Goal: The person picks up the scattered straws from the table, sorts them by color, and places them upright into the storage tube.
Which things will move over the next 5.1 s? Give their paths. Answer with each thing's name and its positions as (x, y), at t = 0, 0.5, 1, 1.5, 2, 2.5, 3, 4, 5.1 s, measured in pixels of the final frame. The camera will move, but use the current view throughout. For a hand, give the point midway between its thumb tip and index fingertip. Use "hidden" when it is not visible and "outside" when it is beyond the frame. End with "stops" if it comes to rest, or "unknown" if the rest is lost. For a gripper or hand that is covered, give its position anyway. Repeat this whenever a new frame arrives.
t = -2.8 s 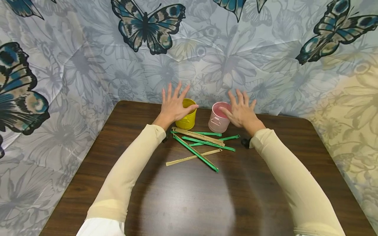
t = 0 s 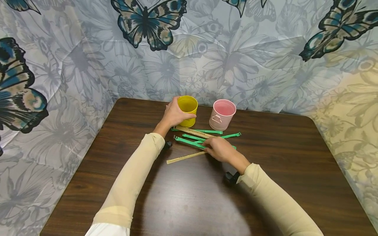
green wrapped straw: (202, 147) (208, 139) (201, 117) (190, 98) (180, 95) (180, 99) (181, 108) stops
right hand: (209, 148) (216, 141) (208, 121) (196, 100) (184, 95) (187, 101) (188, 105) (207, 137) (209, 142)

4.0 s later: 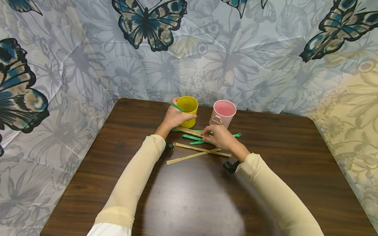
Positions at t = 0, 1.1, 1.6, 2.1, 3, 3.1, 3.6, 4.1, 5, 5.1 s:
green wrapped straw: (198, 139) (203, 142) (206, 139) (208, 124) (190, 91) (188, 89) (181, 98) (182, 102) (179, 108) (179, 108)
right hand: (207, 138) (209, 143) (211, 140) (213, 126) (195, 94) (193, 92) (185, 99) (187, 104) (202, 118) (204, 121)

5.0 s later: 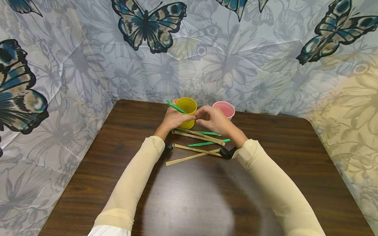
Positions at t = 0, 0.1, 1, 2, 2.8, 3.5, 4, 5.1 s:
green wrapped straw: (213, 143) (213, 143) (213, 143) (212, 142) (207, 133) (200, 106) (192, 89) (182, 99)
right hand: (201, 119) (203, 122) (210, 142) (209, 144) (207, 133) (202, 106) (194, 86) (184, 95)

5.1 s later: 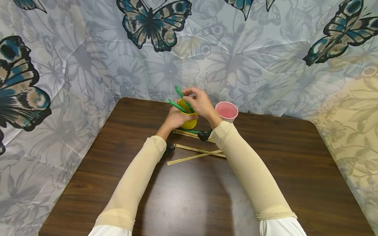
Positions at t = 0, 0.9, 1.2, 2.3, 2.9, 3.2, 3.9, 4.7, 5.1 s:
green wrapped straw: (185, 99) (179, 107) stops
green wrapped straw: (195, 132) (195, 132) (195, 132) (200, 134) (201, 134) (205, 136) (209, 121) (190, 95) (186, 97)
right hand: (187, 95) (202, 120) (205, 128) (207, 134) (211, 136) (214, 137) (221, 127) (195, 97) (191, 98)

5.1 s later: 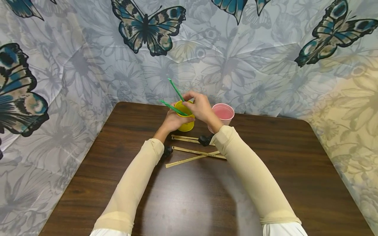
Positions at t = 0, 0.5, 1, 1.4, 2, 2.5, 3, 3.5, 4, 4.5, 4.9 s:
green wrapped straw: (182, 99) (184, 99) (176, 107) stops
tan paper-wrapped straw: (201, 153) (201, 153) (201, 153) (201, 153) (201, 153) (201, 154) (204, 155) (211, 155) (226, 154) (229, 119) (222, 100)
left hand: (197, 112) (195, 111) (196, 111) (194, 113) (183, 134) (216, 115) (225, 110) (228, 114) stops
right hand: (187, 100) (190, 103) (195, 108) (202, 122) (209, 147) (207, 155) (212, 155) (221, 156) (236, 155) (238, 124) (228, 103)

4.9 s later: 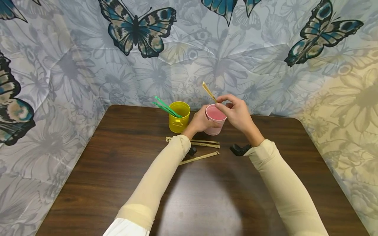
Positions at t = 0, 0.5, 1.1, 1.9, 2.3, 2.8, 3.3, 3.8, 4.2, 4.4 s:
tan paper-wrapped straw: (215, 100) (205, 103) (208, 106) stops
tan paper-wrapped straw: (193, 160) (193, 160) (193, 160) (193, 160) (193, 160) (195, 163) (203, 163) (219, 164) (223, 134) (223, 120)
right hand: (221, 103) (214, 107) (215, 111) (205, 149) (198, 157) (200, 162) (211, 163) (225, 163) (230, 138) (229, 124)

